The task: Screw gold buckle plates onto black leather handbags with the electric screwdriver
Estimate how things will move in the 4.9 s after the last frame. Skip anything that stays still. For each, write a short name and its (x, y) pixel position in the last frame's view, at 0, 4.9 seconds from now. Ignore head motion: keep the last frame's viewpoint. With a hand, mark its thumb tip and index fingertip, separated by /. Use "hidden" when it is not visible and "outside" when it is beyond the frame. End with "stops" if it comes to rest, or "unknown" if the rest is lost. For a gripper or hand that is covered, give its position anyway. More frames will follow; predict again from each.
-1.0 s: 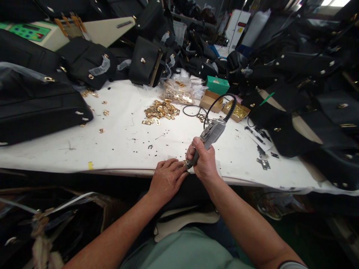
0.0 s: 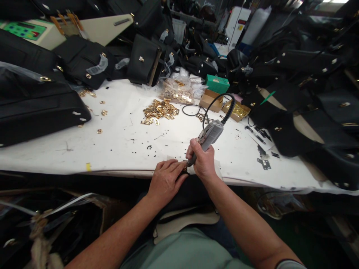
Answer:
grey electric screwdriver: (206, 140) (189, 148)
black leather handbag: (37, 108) outside
right hand: (191, 140)/(192, 148) (38, 102)/(44, 103)

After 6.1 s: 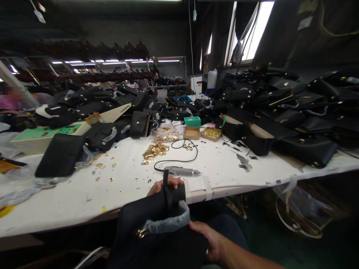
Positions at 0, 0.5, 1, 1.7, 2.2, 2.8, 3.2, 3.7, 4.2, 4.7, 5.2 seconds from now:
black leather handbag: (157, 235) (170, 231) (174, 234) (173, 229) (172, 236) (166, 233) (176, 231) (179, 222) (170, 199) (172, 221) (178, 233)
gold buckle plate: hidden hidden hidden hidden hidden hidden hidden hidden (153, 152) (159, 163) (169, 182)
left hand: (157, 179)/(177, 185) (171, 176)/(167, 187) (169, 175)/(168, 185) (169, 182)/(169, 192) (169, 188)/(168, 199) (158, 181)/(158, 188) (167, 186)/(168, 193) (171, 192)/(171, 199) (162, 183)/(163, 192) (163, 185)/(165, 192) (167, 186)/(168, 184)
right hand: (190, 222)/(180, 236) (195, 187)/(194, 193) (172, 181)/(167, 172) (175, 186)/(174, 187) (191, 181)/(192, 180) (192, 249)/(183, 226) (211, 252)/(202, 241) (169, 165)/(169, 166) (152, 156)/(151, 154) (160, 161)/(161, 163) (168, 179)/(170, 181)

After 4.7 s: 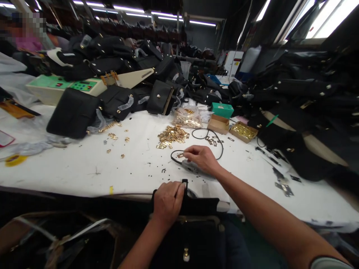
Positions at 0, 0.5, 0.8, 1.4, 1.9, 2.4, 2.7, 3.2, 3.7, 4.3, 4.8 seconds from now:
black leather handbag: (191, 239) (198, 261) (196, 260) (195, 258) (196, 258) (197, 257) (199, 263) outside (198, 262) (198, 254) (195, 250)
gold buckle plate: (181, 155) (192, 187) (190, 189) (187, 190) (188, 194) (189, 196) (192, 198) (201, 232) (194, 197) (193, 192) (193, 192)
left hand: (183, 185)/(182, 192) (189, 191)/(190, 187) (188, 192)/(189, 188) (187, 193)/(187, 189) (187, 196)/(188, 196) (188, 197)/(188, 198) (191, 210)/(190, 198) (198, 242)/(199, 234) (196, 207)/(192, 211) (191, 201)/(193, 199) (191, 200)/(192, 200)
right hand: (183, 153)/(183, 155) (193, 183)/(193, 185) (191, 189)/(188, 189) (191, 193)/(185, 189) (192, 197)/(183, 196) (193, 199)/(184, 196) (198, 200)/(189, 197) (209, 231)/(198, 231) (199, 194)/(192, 193) (197, 188)/(191, 188) (196, 193)/(193, 190)

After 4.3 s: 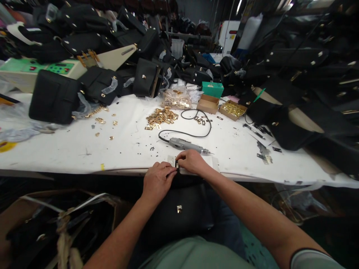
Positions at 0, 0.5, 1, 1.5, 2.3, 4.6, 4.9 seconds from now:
black leather handbag: (179, 211) (177, 208) (175, 202) (175, 201) (176, 202) (186, 180) (182, 194)
right hand: (181, 161)/(176, 162) (180, 166)/(178, 163) (181, 167)/(177, 162) (181, 168)/(177, 162) (180, 164)/(176, 163) (207, 120)/(206, 120) (205, 110)/(205, 112)

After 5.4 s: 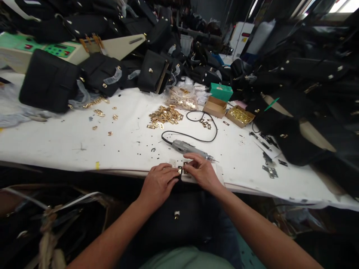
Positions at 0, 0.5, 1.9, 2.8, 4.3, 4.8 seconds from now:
grey electric screwdriver: (190, 150) (190, 150) (190, 150) (190, 150) (265, 124) (264, 122)
black leather handbag: (175, 218) (176, 218) (176, 209) (178, 211) hidden hidden
right hand: (184, 166)/(183, 159) (181, 167)/(180, 165) (182, 166)/(181, 168) (183, 166)/(181, 168) (257, 118)/(255, 123) (258, 115)/(257, 122)

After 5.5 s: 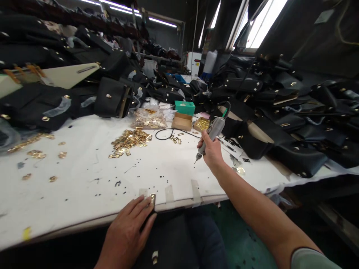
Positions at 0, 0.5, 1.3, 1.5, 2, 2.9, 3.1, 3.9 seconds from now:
grey electric screwdriver: (210, 137) (165, 168) (162, 169) (162, 169) (163, 169) (159, 163) (157, 163) (144, 172)
black leather handbag: (163, 247) outside outside outside stops
right hand: (203, 131)/(204, 136) (155, 165)/(160, 169) (151, 168)/(155, 174) (151, 168)/(155, 174) (151, 169)/(156, 174) (144, 166)/(149, 171) (142, 169)/(147, 173) (127, 186)/(137, 189)

